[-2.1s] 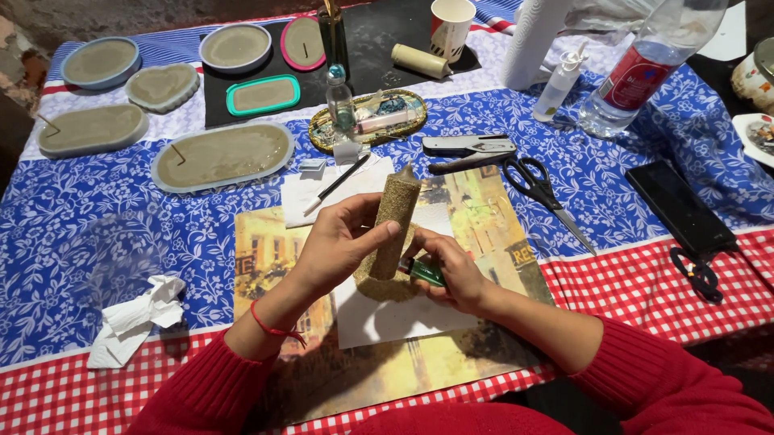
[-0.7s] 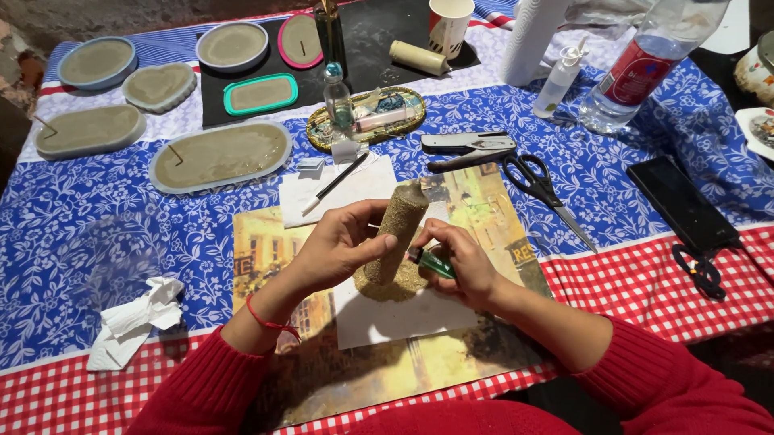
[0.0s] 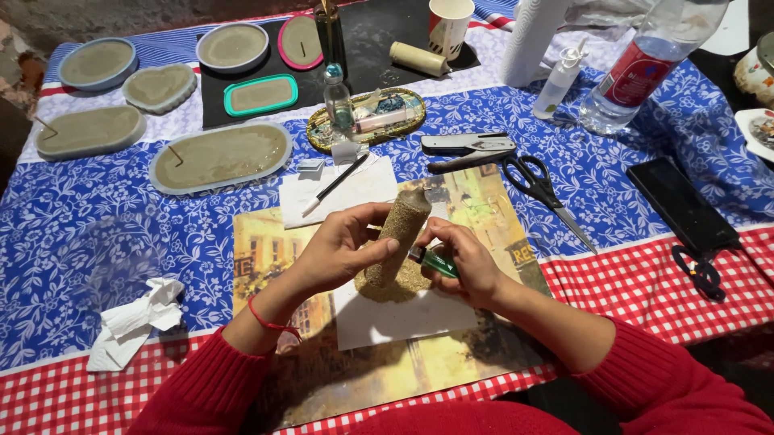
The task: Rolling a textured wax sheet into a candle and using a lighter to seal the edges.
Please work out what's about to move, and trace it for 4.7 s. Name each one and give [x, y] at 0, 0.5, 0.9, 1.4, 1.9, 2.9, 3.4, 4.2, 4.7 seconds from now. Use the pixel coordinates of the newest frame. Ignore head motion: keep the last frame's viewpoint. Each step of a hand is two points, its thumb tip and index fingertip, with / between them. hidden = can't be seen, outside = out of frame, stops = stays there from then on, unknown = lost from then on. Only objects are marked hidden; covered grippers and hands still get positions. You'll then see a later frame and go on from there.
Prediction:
green lighter: [435, 262] [437, 260] [441, 256] [445, 252] [447, 250] [452, 249] [453, 246] [448, 250] [430, 266]
right hand: [441, 226]/[424, 242] [437, 232]/[430, 242] [443, 226]/[431, 238] [447, 223]/[437, 232] [450, 220]/[441, 231] [457, 218]/[445, 227] [458, 216]/[446, 225] [453, 220]/[442, 230] [434, 240]/[421, 248]

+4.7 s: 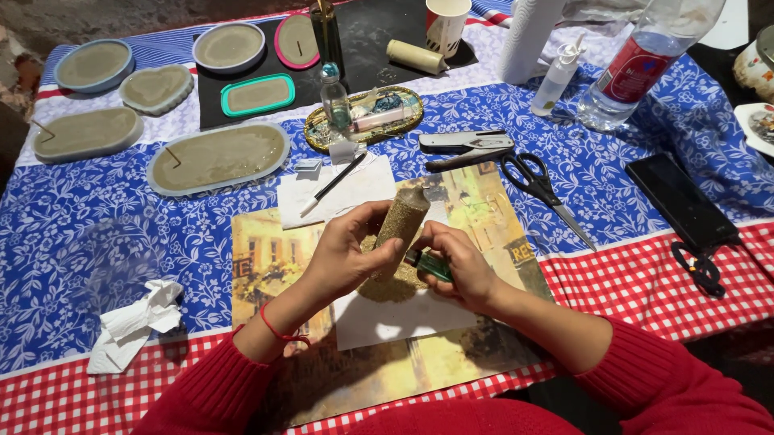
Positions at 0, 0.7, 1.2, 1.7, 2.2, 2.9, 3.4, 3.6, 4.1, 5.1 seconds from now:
textured olive-green candle: [398, 232] [406, 239] [397, 248] [398, 252] [398, 252] [398, 248] [400, 254] [402, 251] [406, 245] [384, 246]
green lighter: [429, 265] [484, 197] [485, 199] [484, 200] [483, 202] [482, 199] [484, 199] [485, 200] [484, 198] [469, 210]
left hand: [399, 245]/[402, 207] [395, 259]/[393, 243] [428, 278]/[398, 234] [424, 287]/[398, 237] [424, 283]/[400, 236] [421, 283]/[395, 233] [428, 293]/[403, 238] [419, 280]/[392, 230] [410, 266]/[397, 245] [375, 229]/[400, 224]
right hand: [434, 239]/[420, 247] [505, 167]/[483, 168] [509, 167]/[484, 168] [509, 168]/[482, 169] [507, 169]/[480, 171] [505, 168]/[480, 171] [506, 168]/[481, 170] [507, 169]/[482, 171] [506, 166]/[481, 168] [478, 185]/[463, 181]

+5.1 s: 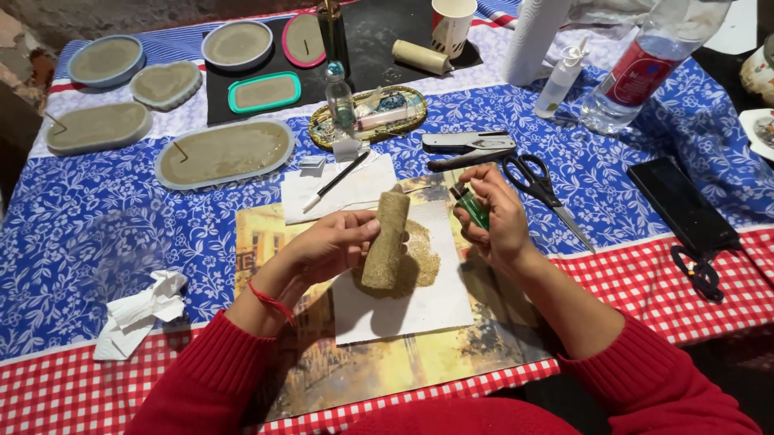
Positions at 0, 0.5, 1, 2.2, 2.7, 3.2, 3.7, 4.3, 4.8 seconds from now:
textured olive-green candle: [386, 240] [381, 238] [389, 222] [398, 225] [399, 226] [400, 227] [400, 227] [396, 224] [394, 222]
green lighter: [470, 207] [456, 220] [436, 247] [435, 256] [432, 259] [437, 255] [434, 258] stops
left hand: [377, 223]/[402, 220] [377, 227]/[398, 217] [381, 230]/[394, 198] [388, 244]/[401, 205] [391, 245]/[404, 207] [393, 246]/[404, 205] [391, 246]/[404, 206] [389, 242]/[402, 204] [387, 239]/[398, 199]
right hand: [480, 182]/[465, 179] [455, 202]/[445, 193] [430, 232]/[416, 221] [434, 239]/[429, 237] [435, 245]/[425, 243] [442, 240]/[428, 236] [439, 245]/[426, 241] stops

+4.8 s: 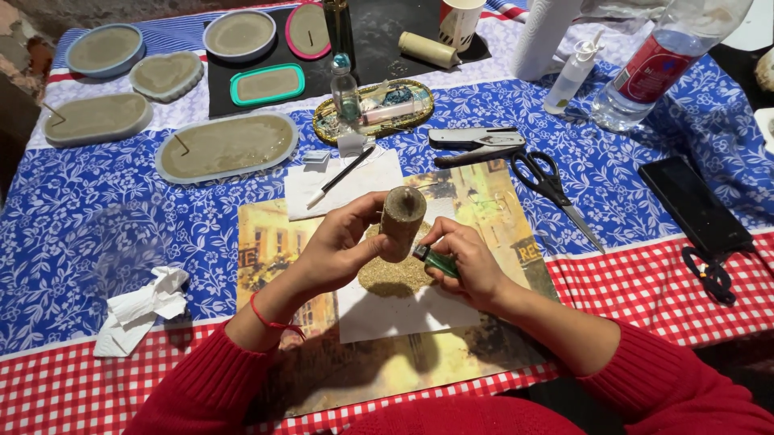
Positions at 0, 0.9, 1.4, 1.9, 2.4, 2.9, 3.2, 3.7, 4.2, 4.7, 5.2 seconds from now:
textured olive-green candle: [400, 224] [406, 230] [406, 230] [406, 229] [405, 228] [399, 224] [399, 227] [407, 227] [409, 241] [404, 240] [400, 247]
green lighter: [437, 261] [445, 255] [444, 256] [445, 255] [438, 262] [433, 263] [441, 257] [470, 221] [503, 194] [501, 197] [497, 199]
left hand: [393, 242]/[405, 200] [398, 250]/[413, 211] [399, 249]/[413, 210] [398, 248]/[413, 210] [398, 247]/[412, 207] [393, 242]/[405, 201] [391, 245]/[406, 204] [400, 250]/[406, 211] [394, 254]/[404, 237] [437, 259]/[403, 203] [429, 280]/[405, 215]
right hand: [441, 247]/[427, 244] [451, 241]/[436, 237] [451, 244]/[437, 240] [452, 243]/[435, 240] [443, 246]/[430, 246] [438, 250]/[424, 246] [448, 243]/[433, 240] [482, 205]/[463, 198] [523, 166]/[502, 166] [520, 169]/[498, 168] [514, 171]/[493, 170]

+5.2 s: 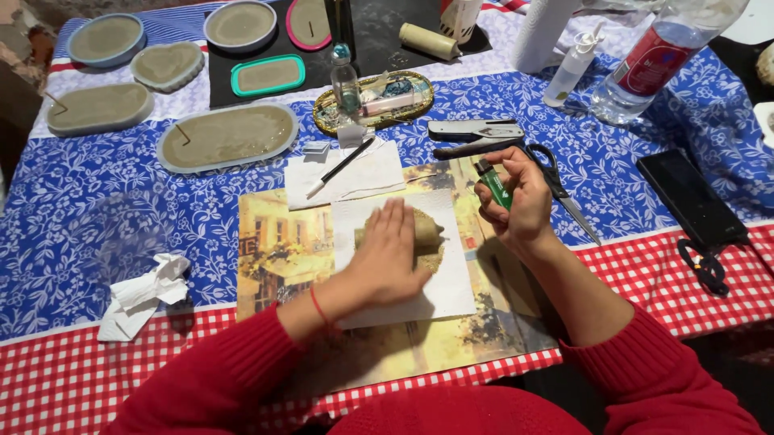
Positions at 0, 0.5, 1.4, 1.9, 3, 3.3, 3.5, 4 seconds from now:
green lighter: [493, 185] [531, 181] [595, 195] stops
white paper towel sheet: [403, 257] [403, 257] [403, 257] [399, 254] [405, 241] [405, 239] [405, 238] [403, 244]
left hand: [426, 267]/[404, 202] [422, 280]/[404, 219] [388, 243]/[392, 226] [390, 311]/[385, 301] [400, 261]/[392, 233] [392, 244]/[382, 235] [396, 248]/[385, 238] [393, 244]/[379, 197]
right hand: [512, 160]/[491, 158] [523, 183]/[523, 170] [547, 212]/[546, 207] [447, 307]/[442, 295] [437, 228]/[438, 219] [414, 190]/[417, 184] [415, 201]/[421, 196] [427, 222]/[422, 216]

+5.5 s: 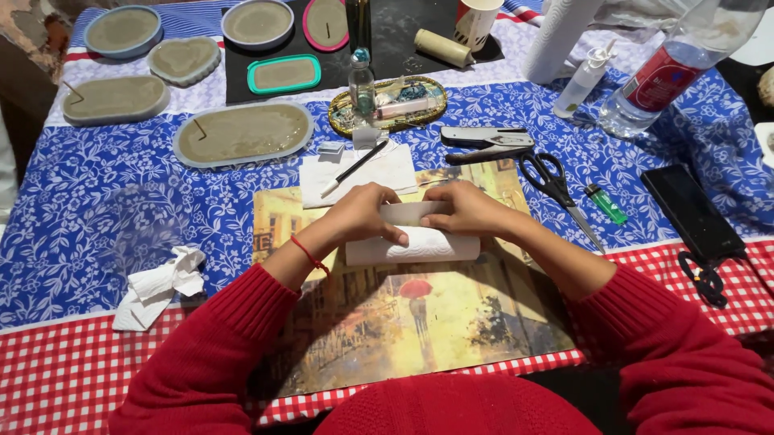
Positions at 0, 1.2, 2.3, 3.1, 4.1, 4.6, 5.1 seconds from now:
white paper towel sheet: [414, 240] [413, 242] [416, 250] [411, 231] [413, 250] [411, 233] [409, 221]
left hand: [402, 246]/[395, 213] [404, 246]/[398, 205] [402, 258]/[404, 238] [411, 246]/[399, 197] [423, 306]/[407, 237] [420, 276]/[405, 212] [416, 253]/[399, 192]
right hand: [427, 223]/[426, 214] [421, 214]/[421, 204] [442, 273]/[425, 244] [402, 251]/[414, 198] [400, 307]/[417, 238] [397, 256]/[410, 213] [392, 235]/[407, 192]

